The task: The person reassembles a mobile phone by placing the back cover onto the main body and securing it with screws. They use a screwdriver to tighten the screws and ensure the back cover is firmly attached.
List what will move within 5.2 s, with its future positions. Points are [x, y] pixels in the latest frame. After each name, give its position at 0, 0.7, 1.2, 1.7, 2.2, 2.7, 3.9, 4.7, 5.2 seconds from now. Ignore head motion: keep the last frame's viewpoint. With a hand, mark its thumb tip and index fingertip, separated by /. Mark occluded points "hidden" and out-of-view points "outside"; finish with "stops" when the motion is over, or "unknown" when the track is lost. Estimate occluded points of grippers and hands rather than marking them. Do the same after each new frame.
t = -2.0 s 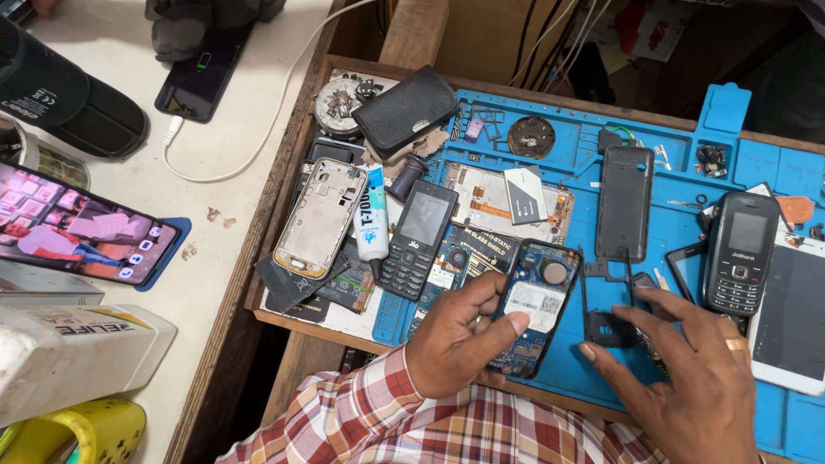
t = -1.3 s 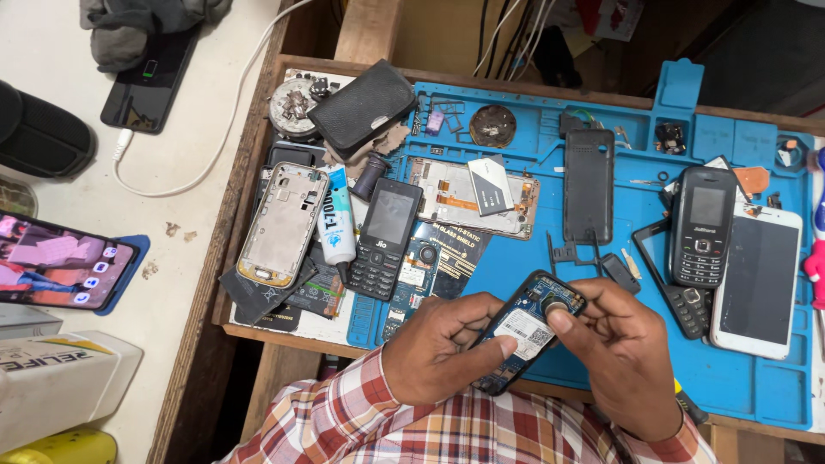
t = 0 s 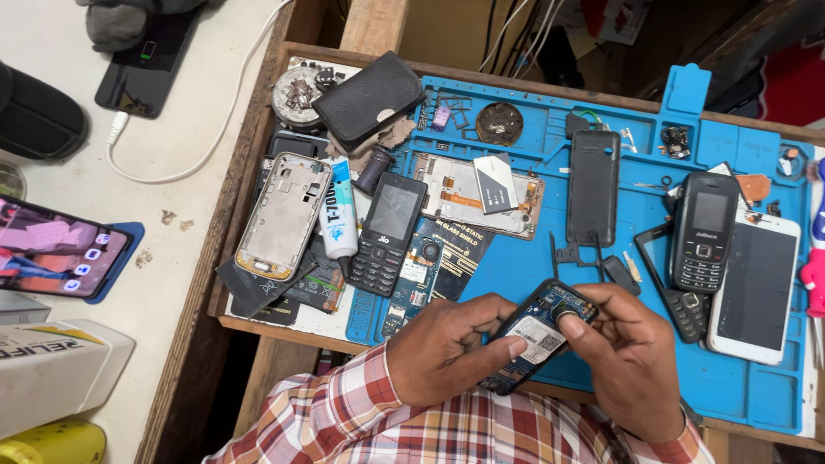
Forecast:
open phone body with blue circuit board: [536, 338] [518, 317] [509, 311] [507, 308] [509, 302] [511, 295] [454, 253] [332, 174] [503, 264]
black JioBharat keypad phone: [705, 232] [705, 232] [718, 224] [756, 251] [744, 268] [684, 268] stops
left hand: [518, 348]/[520, 332] [501, 321]/[511, 313] [491, 316]/[506, 304] [489, 311]/[508, 299] [485, 311]/[505, 293] [486, 309]/[506, 282] [439, 277]/[451, 241] [331, 203]/[331, 162] [488, 289]/[492, 234]
right hand: [570, 320]/[562, 298] [664, 273]/[691, 245] [696, 242]/[748, 201] [783, 274]/[816, 242] [737, 289]/[772, 262] [656, 293]/[683, 289] [604, 338]/[620, 314] [717, 323]/[729, 314] [660, 308]/[673, 300]

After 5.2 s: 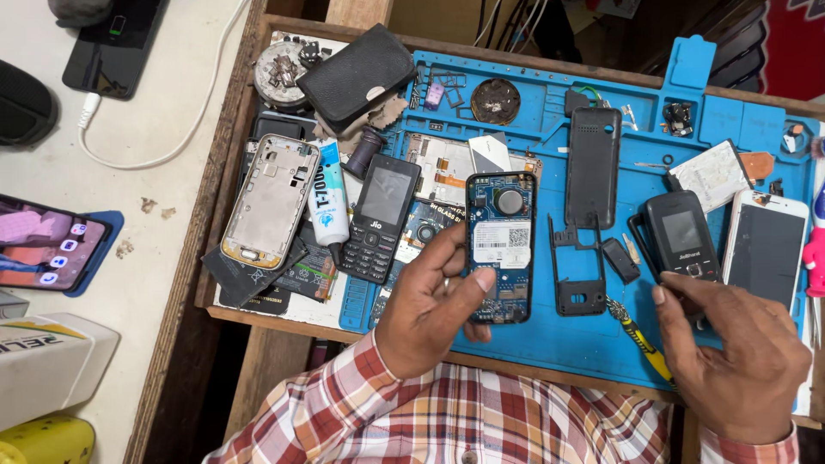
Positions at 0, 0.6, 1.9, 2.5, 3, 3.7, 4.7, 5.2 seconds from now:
open phone body with blue circuit board: [500, 247] [502, 257] [500, 258] [498, 259] [494, 264] [502, 305] [509, 314] [502, 298]
black plastic inner back frame: [577, 269] [577, 269] [577, 269] [576, 287] [568, 296] [607, 312] [530, 302] [517, 292]
small black plastic end cap: [620, 260] [619, 259] [600, 270] stops
left hand: [485, 274]/[489, 217] [487, 279]/[497, 229] [481, 279]/[494, 231] [478, 280]/[485, 216] [476, 278]/[488, 214] [470, 267]/[522, 261] [483, 296]/[525, 276] [477, 285]/[519, 257]
right hand: [661, 291]/[675, 282] [630, 281]/[647, 257] [564, 329]/[592, 280] [558, 337]/[589, 302] [579, 345]/[596, 316] [645, 338]/[633, 286] [584, 328]/[545, 268] [582, 309]/[590, 220]

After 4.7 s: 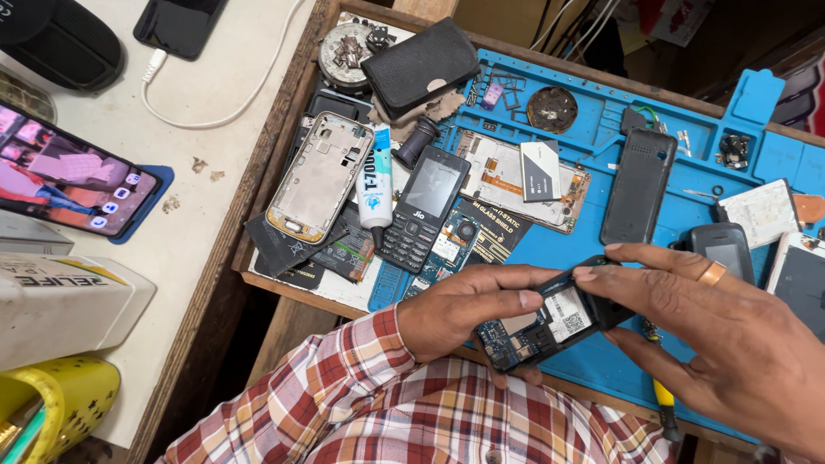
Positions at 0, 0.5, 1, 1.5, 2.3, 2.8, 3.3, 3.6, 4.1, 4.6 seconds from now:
open phone body with blue circuit board: [552, 318] [547, 302] [543, 305] [540, 291] [535, 294] [542, 295] [535, 309] [533, 309] [528, 301] [511, 267]
black plastic inner back frame: [571, 309] [563, 297] [556, 300] [556, 288] [542, 290] [549, 292] [539, 306] [537, 305] [531, 298] [514, 262]
left hand: [530, 296]/[569, 283] [526, 284]/[566, 263] [540, 301]/[569, 267] [533, 285]/[565, 243] [532, 286]/[559, 244] [535, 282]/[566, 244] [536, 282]/[554, 284] [534, 279]/[547, 286] [525, 264]/[550, 257] [488, 234]/[520, 205]
right hand: [624, 343]/[593, 277] [628, 323]/[648, 235] [609, 297]/[620, 253] [577, 292]/[617, 245] [566, 291]/[603, 252] [610, 293]/[605, 253] [592, 303]/[592, 266] [571, 317]/[586, 262] [582, 307]/[590, 251] [641, 401]/[665, 354]

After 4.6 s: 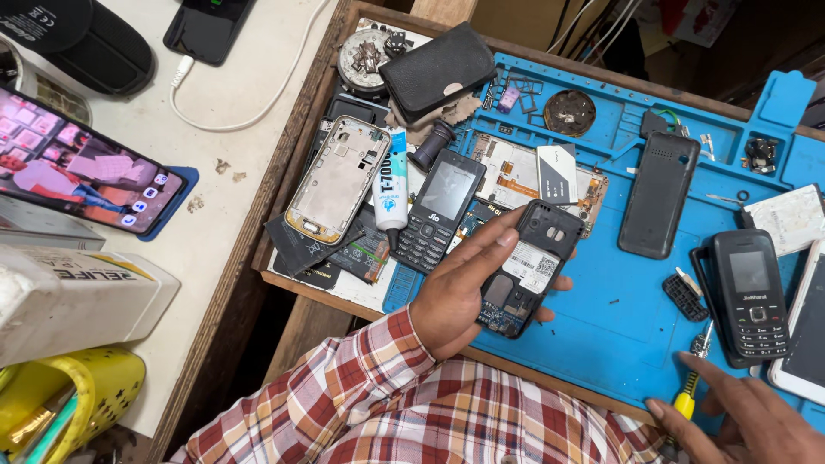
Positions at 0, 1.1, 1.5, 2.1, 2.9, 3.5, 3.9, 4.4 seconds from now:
open phone body with blue circuit board: [530, 268] [529, 264] [524, 260] [546, 293] [552, 310] [549, 303] stops
black plastic inner back frame: [532, 263] [531, 259] [527, 255] [551, 289] [562, 306] [713, 305] stops
yellow and black screwdriver: [690, 387] [672, 387] [662, 383] [690, 375] stops
left hand: [507, 234]/[540, 206] [507, 227]/[546, 203] [499, 223]/[538, 197] [532, 258]/[573, 238] [556, 282]/[586, 256] [544, 261]/[578, 238] [534, 252]/[575, 229] [537, 257]/[576, 236]
right hand: [662, 410]/[688, 362] [655, 406]/[665, 356] [643, 391]/[662, 354] [613, 326]/[652, 285] [584, 309]/[631, 272] [681, 290]/[685, 264] [686, 284]/[666, 262] [692, 289]/[670, 267]

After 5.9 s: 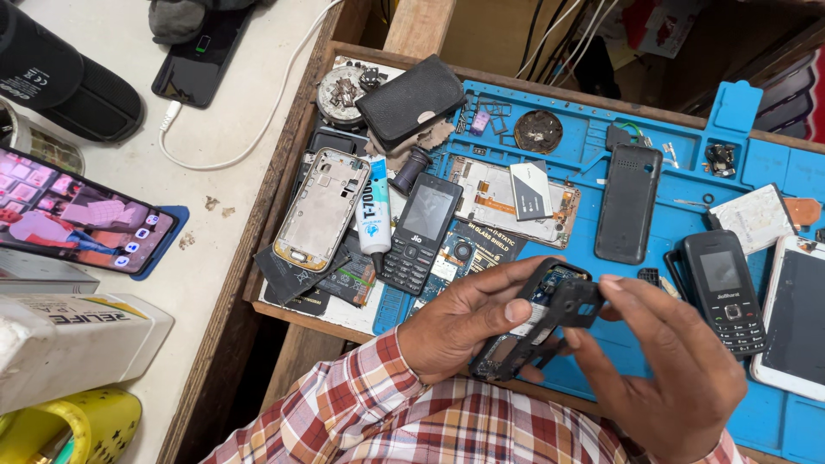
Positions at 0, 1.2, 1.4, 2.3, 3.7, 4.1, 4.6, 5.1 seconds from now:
open phone body with blue circuit board: [525, 318] [534, 323] [535, 318] [546, 333] [555, 301] [551, 288] [542, 273] [581, 348]
black plastic inner back frame: [548, 322] [542, 317] [542, 313] [553, 329] [558, 294] [554, 279] [541, 265] [570, 348]
left hand: [519, 301]/[554, 266] [527, 302]/[561, 275] [526, 301]/[559, 275] [542, 338]/[565, 319] [528, 309]/[535, 316] [528, 298]/[520, 321] [527, 300]/[537, 289] [545, 326]/[562, 314]
right hand: [570, 333]/[612, 286] [568, 327]/[603, 266] [586, 315]/[591, 274] [590, 337]/[595, 306] [582, 318]/[574, 308] [581, 315]/[570, 313] [584, 320]/[566, 290] [617, 335]/[611, 302]

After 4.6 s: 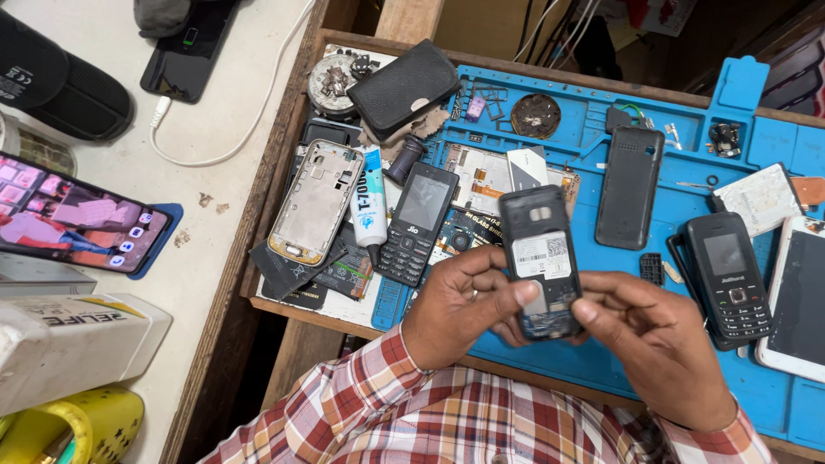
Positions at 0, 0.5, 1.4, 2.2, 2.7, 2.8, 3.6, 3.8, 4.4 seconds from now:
open phone body with blue circuit board: [541, 262] [582, 337] [551, 325] [538, 315] [538, 322] [537, 325] [533, 324] stops
black plastic inner back frame: [540, 254] [570, 338] [542, 331] [526, 322] [529, 328] [528, 331] [523, 330] stops
small black plastic end cap: [651, 269] [651, 269] [651, 269] [651, 275] [647, 288] [614, 301] [588, 294] stops
left hand: [526, 290]/[537, 278] [545, 316]/[562, 304] [533, 305]/[550, 301] [519, 283]/[540, 270] [533, 300]/[553, 275] [534, 306]/[553, 282] [533, 302]/[553, 279] stops
right hand: [585, 309]/[567, 279] [619, 323]/[612, 290] [576, 332]/[573, 300] [641, 299]/[678, 278] [669, 319]/[659, 275] [647, 331]/[636, 274] [607, 308]/[615, 265] [601, 316]/[601, 276] [593, 357]/[604, 275]

